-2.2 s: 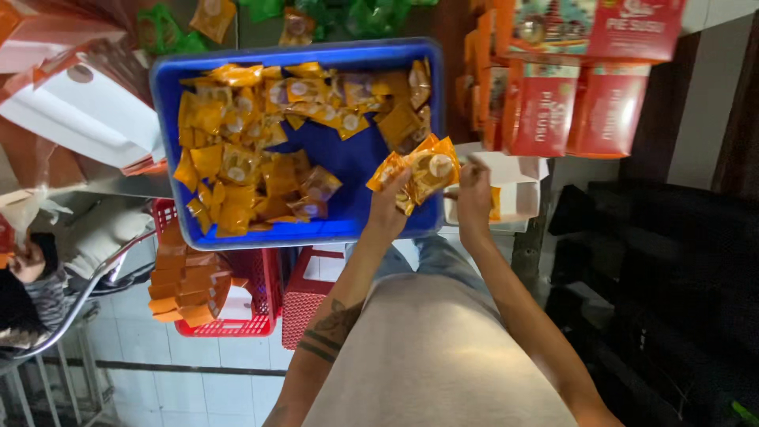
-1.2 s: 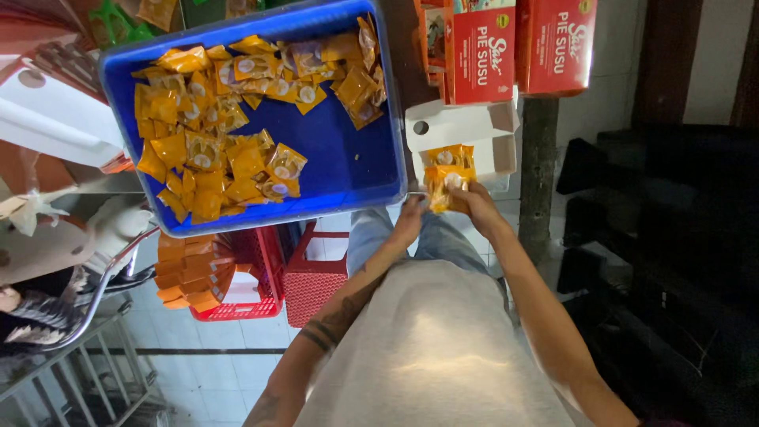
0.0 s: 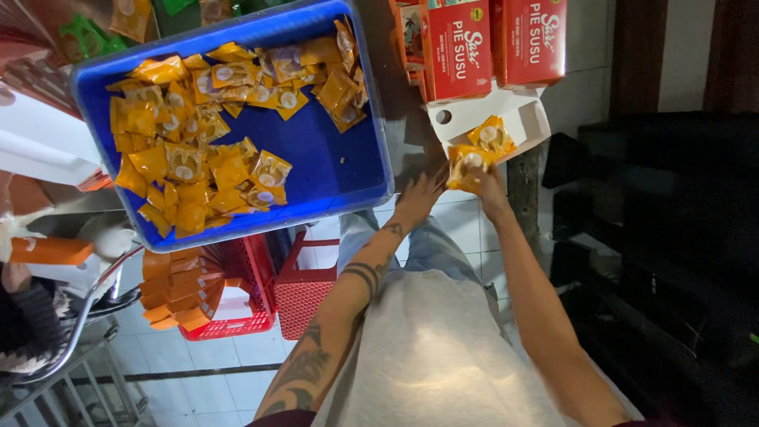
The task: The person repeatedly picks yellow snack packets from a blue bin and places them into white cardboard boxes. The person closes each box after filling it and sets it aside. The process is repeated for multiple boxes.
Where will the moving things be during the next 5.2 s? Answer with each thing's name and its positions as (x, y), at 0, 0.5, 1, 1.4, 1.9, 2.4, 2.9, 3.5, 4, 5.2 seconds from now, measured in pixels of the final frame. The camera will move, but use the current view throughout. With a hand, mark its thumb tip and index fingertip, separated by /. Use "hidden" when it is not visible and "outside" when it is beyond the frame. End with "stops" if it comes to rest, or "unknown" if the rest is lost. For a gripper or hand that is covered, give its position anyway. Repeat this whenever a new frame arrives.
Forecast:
red Pie Susu box with white interior: (489, 133) (460, 135) (453, 139) (451, 140) (453, 140) (459, 141) stops
bunch of yellow snack packets: (470, 167) (443, 169) (422, 163) (426, 162) stops
left hand: (441, 192)/(450, 178) (418, 191)/(430, 178) (438, 213)/(418, 171) (430, 208)/(433, 171) (433, 201)/(420, 160) (436, 195)/(421, 152) (432, 193)/(422, 151) (443, 194)/(428, 173) (349, 180)/(343, 165) (254, 112)/(274, 100)
right hand: (464, 161)/(473, 155) (428, 164)/(447, 156) (412, 170)/(431, 142) (476, 151)/(499, 127) (439, 159)/(473, 145) (464, 150)/(483, 132) (470, 148)/(484, 135) (446, 157)/(467, 142) (397, 144)/(403, 129) (326, 57)/(335, 34)

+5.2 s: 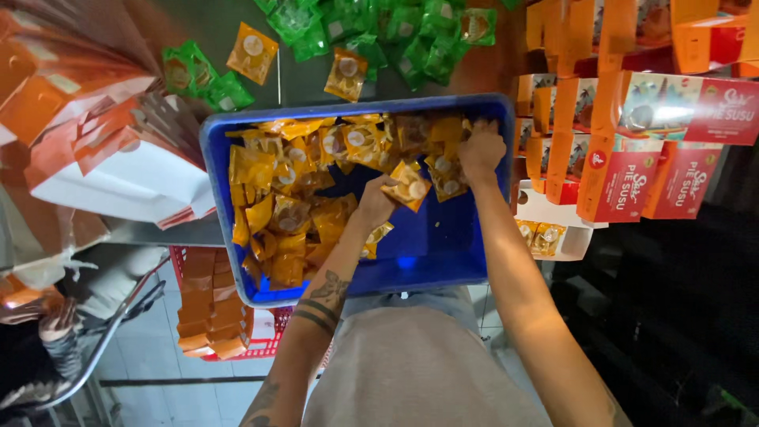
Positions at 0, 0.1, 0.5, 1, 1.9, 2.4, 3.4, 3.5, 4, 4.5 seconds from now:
bunch of yellow snack packets: (408, 186) (408, 180) (402, 179) (519, 237) (568, 293) (515, 288) (542, 321) (552, 306) (594, 260) (616, 259)
left hand: (397, 185)/(410, 171) (397, 184)/(405, 166) (392, 158)/(406, 160) (460, 211)/(494, 209) (524, 248)/(513, 234) (454, 254)/(491, 244) (557, 293)/(544, 290) (565, 291)/(553, 281) (564, 264)/(521, 242) (557, 241)/(521, 214)
right hand: (471, 140)/(485, 121) (472, 138)/(481, 127) (477, 174)/(476, 178) (573, 237)/(567, 241) (636, 324)/(622, 319) (531, 324)/(527, 317) (552, 315)/(528, 311) (551, 304)/(540, 302) (590, 249)/(597, 251) (582, 264)/(604, 247)

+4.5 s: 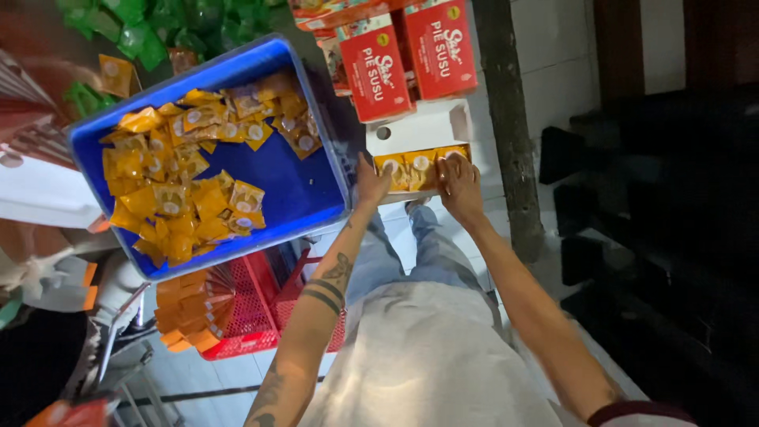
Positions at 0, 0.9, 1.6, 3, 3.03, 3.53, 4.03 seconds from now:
red Pie Susu box with white interior: (419, 152) (433, 157) (424, 180) (424, 169) (424, 169) (433, 180) (402, 45)
left hand: (396, 165)/(360, 149) (382, 169)/(380, 132) (409, 205)/(400, 162) (413, 185)/(404, 135) (414, 185)/(404, 135) (408, 204)/(402, 158) (396, 100)/(379, 14)
right hand: (436, 185)/(442, 159) (480, 143)/(481, 114) (466, 211)/(457, 160) (437, 185)/(442, 135) (437, 185)/(442, 135) (450, 206)/(490, 148) (468, 185)/(508, 160)

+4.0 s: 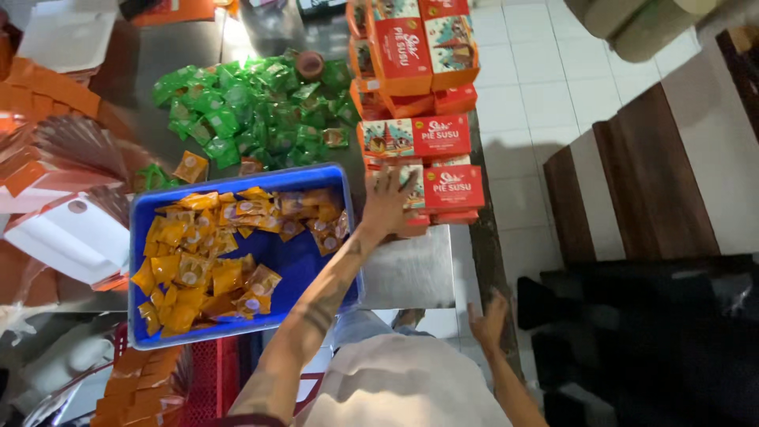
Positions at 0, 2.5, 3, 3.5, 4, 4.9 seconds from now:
open white cardboard box: (74, 237) (311, 203) (421, 279) (412, 269) stops
left hand: (422, 221)/(422, 168) (241, 235)/(225, 228) (393, 287)/(370, 266) (318, 292)/(306, 283) (221, 293)/(213, 286) (192, 290)/(195, 279)

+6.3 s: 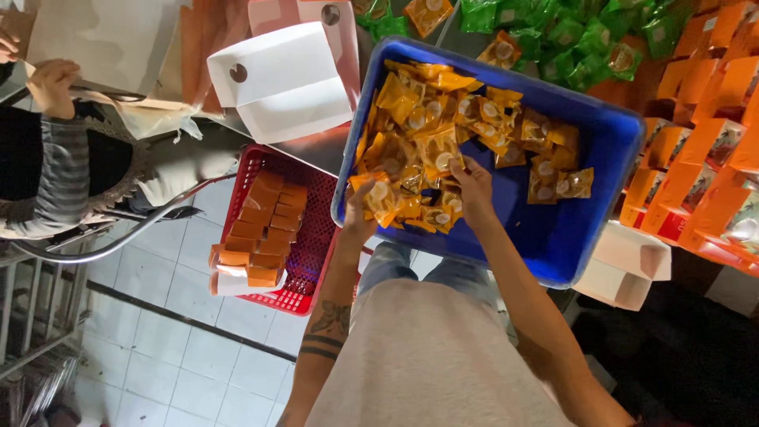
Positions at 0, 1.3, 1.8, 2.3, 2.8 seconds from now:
bunch of yellow snack packets: (377, 198) (628, 330) (641, 328) (603, 287) (613, 288)
left hand: (377, 181)/(389, 179) (582, 278)/(621, 294) (643, 302)/(628, 283) (628, 297)/(583, 276) (475, 238)/(467, 223)
right hand: (453, 164)/(452, 163) (644, 311)/(658, 296) (626, 323)/(630, 303) (583, 282)/(592, 275) (569, 263)/(582, 254)

